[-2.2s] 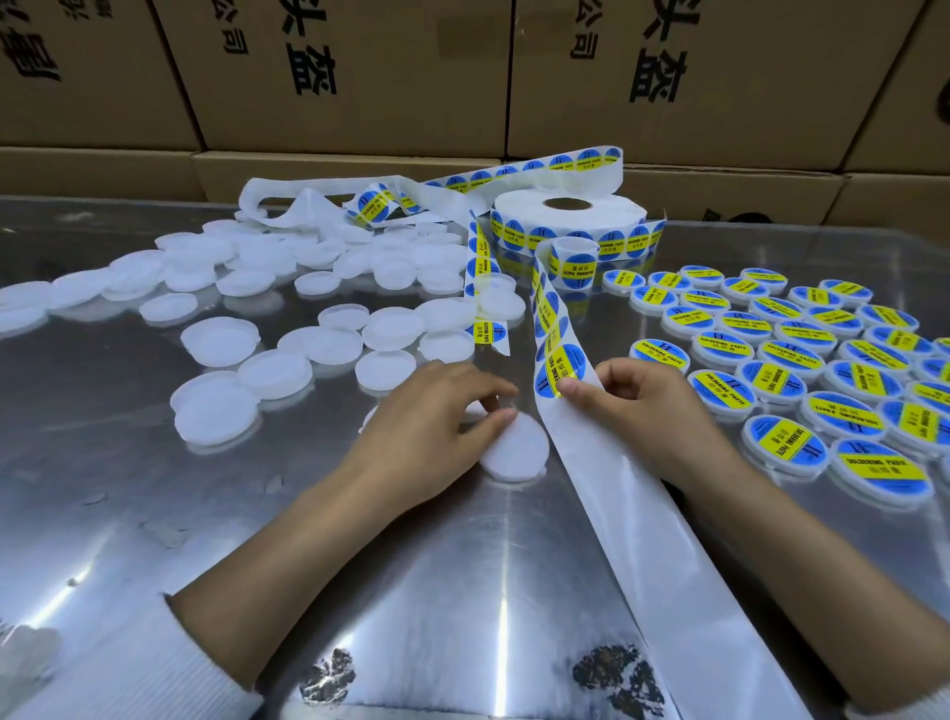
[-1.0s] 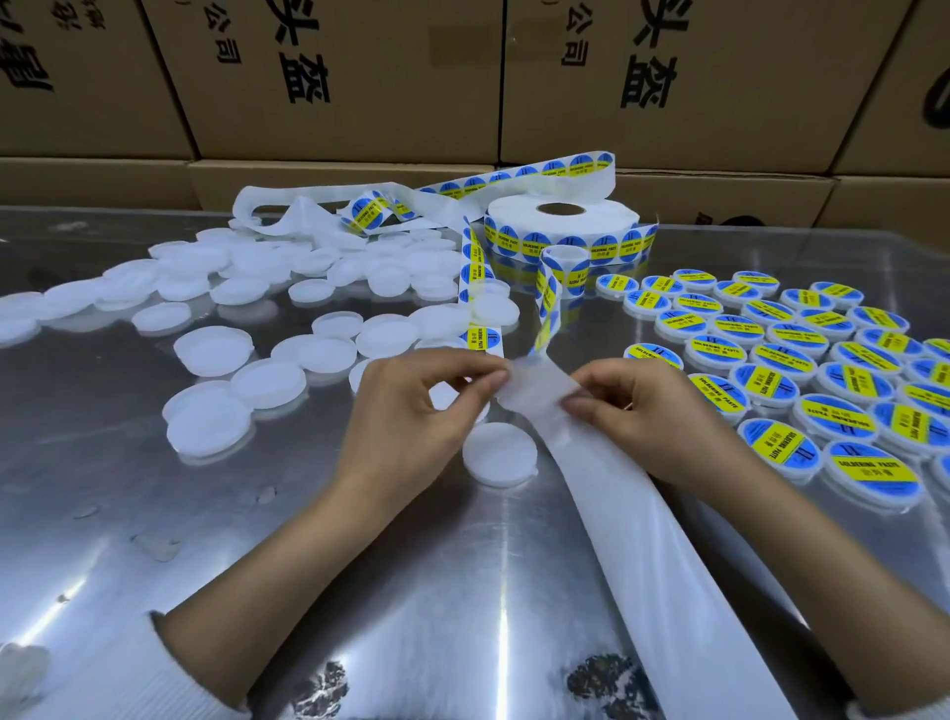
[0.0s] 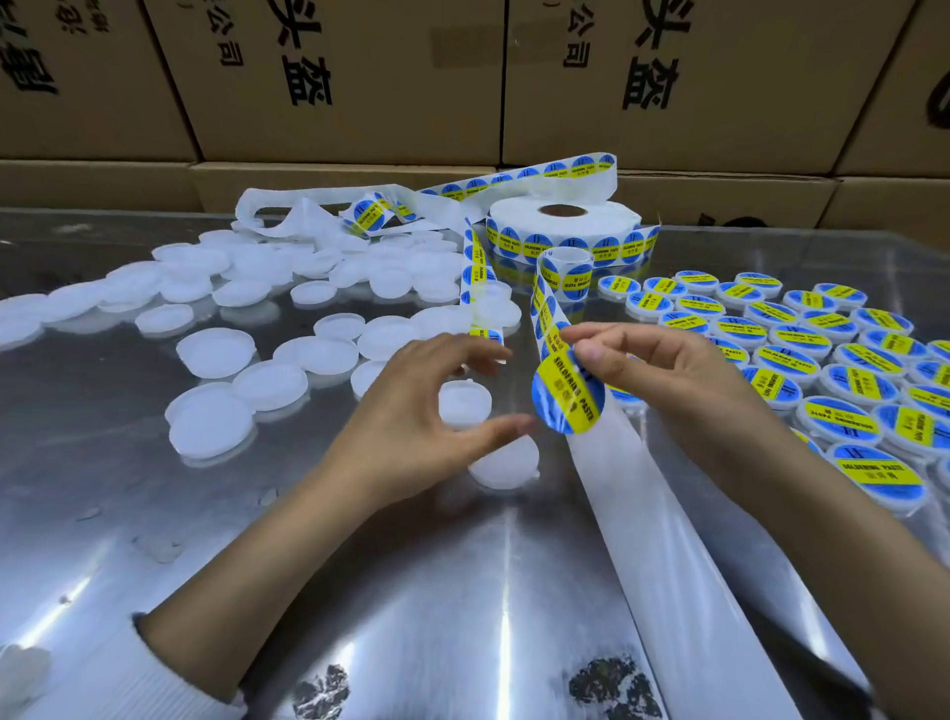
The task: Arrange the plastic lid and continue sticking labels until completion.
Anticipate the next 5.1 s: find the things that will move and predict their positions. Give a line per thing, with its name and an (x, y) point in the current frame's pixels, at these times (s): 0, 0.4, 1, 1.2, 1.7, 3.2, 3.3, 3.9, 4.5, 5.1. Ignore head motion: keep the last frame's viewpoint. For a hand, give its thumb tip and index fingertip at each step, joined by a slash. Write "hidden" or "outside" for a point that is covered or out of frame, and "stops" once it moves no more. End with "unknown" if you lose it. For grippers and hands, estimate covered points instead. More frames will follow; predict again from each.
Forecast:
strip of blue and yellow labels on white backing: (617, 475) (617, 475) (617, 475) (617, 475) (617, 475) (617, 475) (617, 475) (617, 475) (621, 483) (569, 492)
round white plastic lid: (505, 460) (504, 444) (527, 410) (527, 411) (526, 410) (557, 376) (609, 340) (639, 369) (627, 378) (627, 378)
round white plastic lid: (463, 402) (463, 402) (463, 402) (463, 402) (463, 402) (463, 402) (463, 402) (477, 416) (481, 436) (487, 443)
round blue and yellow sticker: (567, 390) (544, 371) (533, 407) (533, 410) (528, 407) (557, 373) (609, 337) (639, 366) (628, 377) (628, 377)
round blue and yellow sticker: hidden hidden hidden hidden hidden hidden (581, 383) (581, 383) (581, 383) (543, 419)
left hand: (546, 445)/(519, 366) (534, 486)/(517, 402) (563, 460)/(531, 369) (566, 462)/(532, 372) (569, 449)/(525, 378) (529, 409)/(535, 401) (504, 408)/(506, 415) (492, 424)/(486, 432) (479, 378)/(481, 396) (548, 448)/(553, 407)
right hand: (588, 351)/(569, 363) (563, 360)/(564, 362) (548, 379)/(544, 391) (545, 382)/(543, 393) (527, 391)/(539, 387) (579, 343)/(578, 389) (620, 323)/(618, 360) (649, 364)/(636, 346) (590, 370)/(595, 392) (556, 452)/(540, 448)

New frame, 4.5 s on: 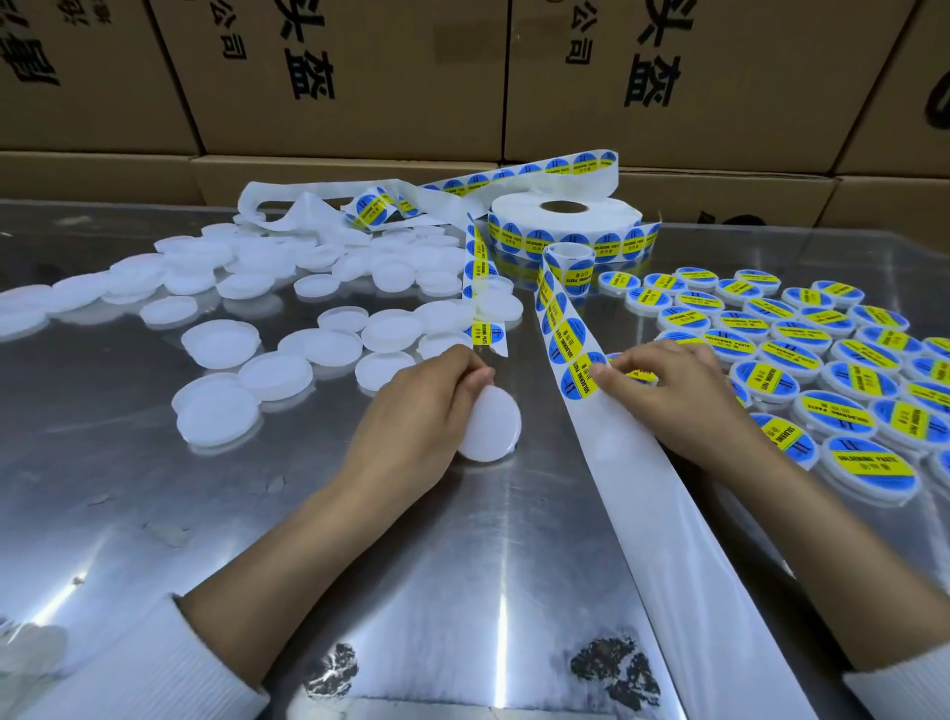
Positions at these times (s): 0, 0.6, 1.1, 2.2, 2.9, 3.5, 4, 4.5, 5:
strip of blue and yellow labels on white backing: (623, 468) (574, 474) (569, 471) (641, 489) stops
round white plastic lid: (487, 423) (492, 430) (492, 430) (492, 430) (492, 430) (524, 393) (531, 400) stops
round blue and yellow sticker: (583, 374) (546, 409) (543, 406) (578, 452) (567, 380) (542, 384) (536, 395) stops
left hand: (483, 369)/(485, 387) (550, 438)/(556, 398) (543, 426)/(545, 405) (563, 428)/(540, 340) (544, 441)/(506, 375) (555, 440)/(519, 358) (568, 451)/(523, 365) (575, 446)/(529, 368) (573, 429)/(522, 366)
right hand: (592, 363)/(597, 385) (559, 441)/(542, 438) (557, 440)/(535, 429) (536, 384)/(529, 414) (575, 341)/(562, 366) (561, 366)/(541, 380) (551, 373)/(538, 386) (537, 377)/(535, 391) (533, 373)/(563, 306)

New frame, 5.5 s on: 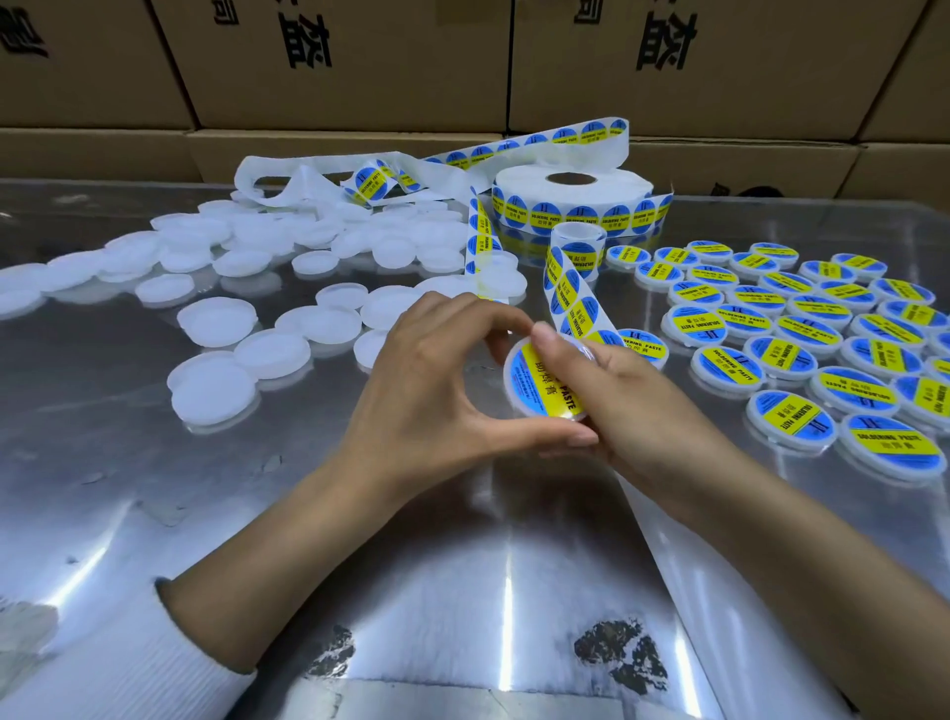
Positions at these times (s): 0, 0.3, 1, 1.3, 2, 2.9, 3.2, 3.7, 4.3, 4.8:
strip of blue and yellow labels on white backing: (653, 512) (653, 512) (653, 512) (653, 512) (653, 512) (572, 453) (584, 453) (618, 438) (660, 481) (660, 481)
round white plastic lid: (640, 349) (640, 349) (640, 349) (640, 349) (718, 332) stops
round white plastic lid: (546, 380) (569, 383) (629, 308) (642, 343) (662, 333) stops
round white plastic lid: hidden (382, 399) hidden hidden (485, 395) (476, 445) stops
round blue and yellow sticker: (640, 347) (640, 347) (640, 347) (640, 347) (718, 331) stops
round blue and yellow sticker: (548, 379) (571, 382) (629, 305) (642, 340) (662, 330) stops
round blue and yellow sticker: hidden hidden (599, 361) (599, 361) (599, 361) (538, 369) (536, 379) (507, 309) (584, 431) (573, 430)
left hand: (593, 423)/(535, 334) (593, 423)/(585, 318) (511, 349)/(505, 350) (512, 407)/(523, 394) (504, 383)/(501, 387) (540, 387)/(538, 355) (542, 388)/(548, 368) (488, 307)/(491, 291) (561, 404)/(547, 314) (550, 403)/(542, 316)
right hand: (530, 322)/(519, 390) (590, 289)/(523, 352) (648, 271)/(655, 323) (654, 316)/(656, 332) (638, 329)/(650, 323) (545, 398)/(526, 385) (547, 401)/(536, 414) (584, 371)/(591, 334) (545, 367)/(537, 418) (543, 379)/(537, 412)

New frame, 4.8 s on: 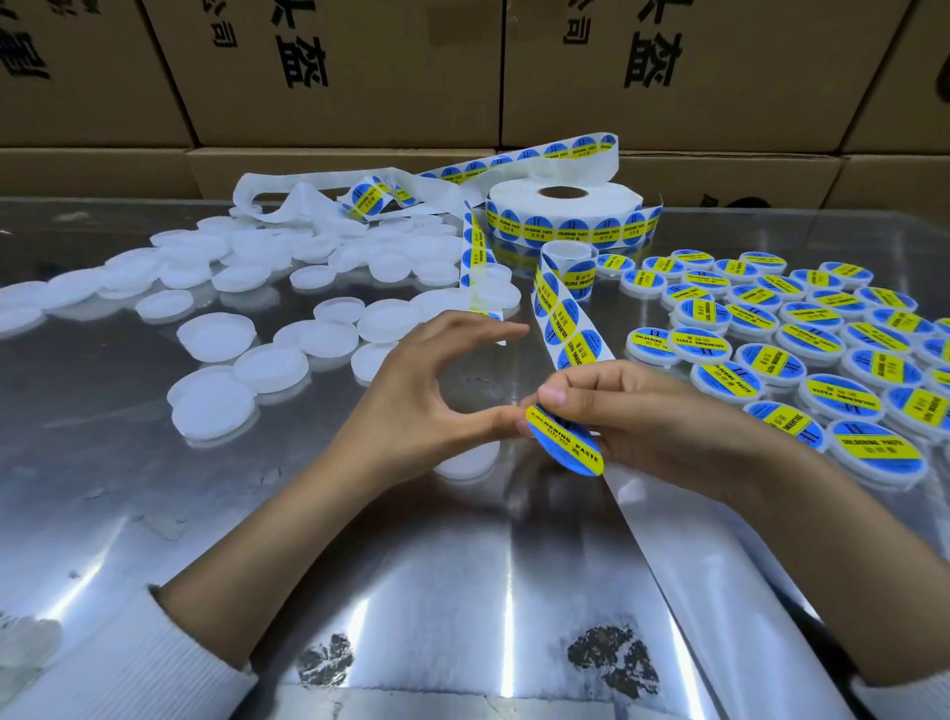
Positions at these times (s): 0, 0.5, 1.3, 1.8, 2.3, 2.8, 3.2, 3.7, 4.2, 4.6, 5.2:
round white plastic lid: (468, 456) (458, 427) (518, 405) (521, 404) (521, 399) (526, 393) (535, 397) (561, 373) (577, 336) (641, 369) (633, 355)
round white plastic lid: (370, 362) (370, 362) (370, 362) (370, 362) (370, 362) (370, 362) (370, 362) (370, 362) (381, 359) (388, 358) (444, 386)
round blue and yellow sticker: (564, 439) (535, 374) (524, 402) (523, 400) (523, 395) (529, 389) (538, 395) (563, 365) (577, 331) (641, 367) (633, 351)
left hand: (541, 413)/(533, 329) (492, 463)/(457, 404) (552, 457)/(526, 374) (556, 452)/(527, 372) (563, 439)/(525, 375) (560, 429)/(527, 359) (575, 434)/(540, 349) (536, 393)/(554, 349) (499, 354)/(496, 347) (463, 394)/(424, 408) (462, 395)/(454, 401)
right hand: (534, 391)/(528, 423) (564, 350)/(541, 362) (546, 380)/(526, 390) (531, 378)/(523, 391) (525, 375)/(531, 380) (496, 402)/(505, 352) (526, 341)/(502, 402) (560, 331)/(516, 369) (611, 298)/(590, 353) (651, 341)/(648, 379) (665, 382)/(643, 358)

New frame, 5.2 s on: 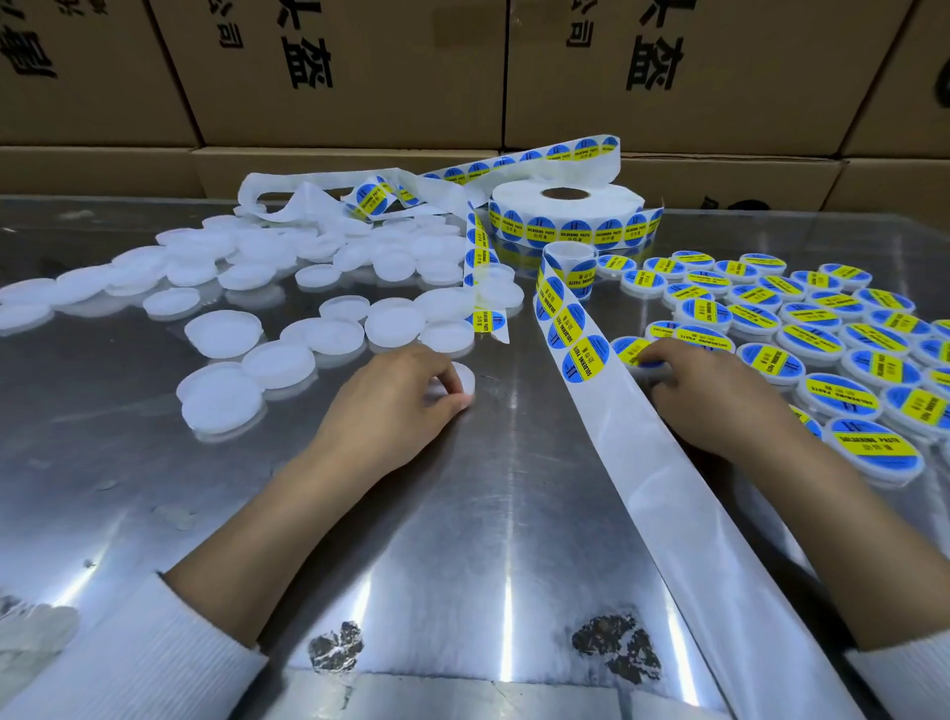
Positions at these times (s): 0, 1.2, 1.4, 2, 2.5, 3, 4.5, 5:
strip of blue and yellow labels on white backing: (641, 457) (575, 462) (583, 462) (607, 445) (624, 475) stops
round white plastic lid: (635, 353) (688, 350) stops
round white plastic lid: (451, 382) (465, 420) (465, 420) (465, 420) (465, 420) (461, 426) (537, 372) (534, 358)
round blue and yellow sticker: (635, 350) (688, 347) stops
round blue and yellow sticker: (585, 358) (538, 389) (539, 389) (515, 309) (564, 404) (572, 361) (534, 371) (529, 356)
left hand: (467, 392)/(459, 398) (543, 405)/(539, 393) (538, 407)/(541, 391) (503, 318)/(507, 314) (547, 393)/(536, 340) (516, 455)/(467, 366) (560, 419)/(520, 277) (564, 397)/(500, 265)
right hand: (667, 381)/(644, 357) (536, 407)/(515, 407) (545, 404)/(523, 411) (567, 367)/(597, 405) (527, 368)/(521, 429) (569, 333)/(584, 359) (538, 354)/(556, 373) (519, 354)/(540, 340)

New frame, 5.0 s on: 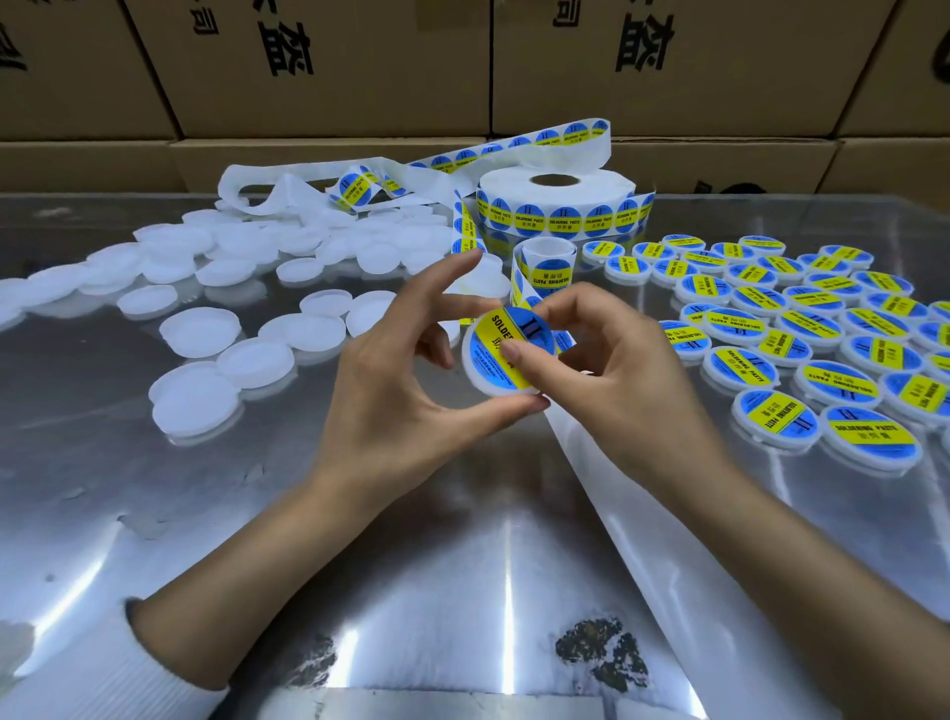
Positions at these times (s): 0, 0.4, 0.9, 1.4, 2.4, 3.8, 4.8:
strip of blue and yellow labels on white backing: (609, 482) (609, 482) (609, 482) (609, 482) (554, 476) (513, 447) (556, 441)
round white plastic lid: (508, 352) (516, 352) (542, 367) (583, 334) hidden hidden (699, 391)
round blue and yellow sticker: (512, 349) (519, 349) (546, 366) (583, 331) hidden hidden (699, 388)
left hand: (547, 392)/(477, 254) (552, 400)/(492, 259) (567, 405)/(555, 318) (547, 430)/(577, 408) (534, 327)/(490, 334) (468, 294)/(476, 289) (534, 407)/(518, 331)
right hand: (499, 347)/(521, 332) (494, 370)/(526, 274) (566, 289)/(498, 357) (611, 278)/(574, 342) (493, 410)/(511, 416) (506, 426)/(510, 431) (525, 408)/(518, 357)

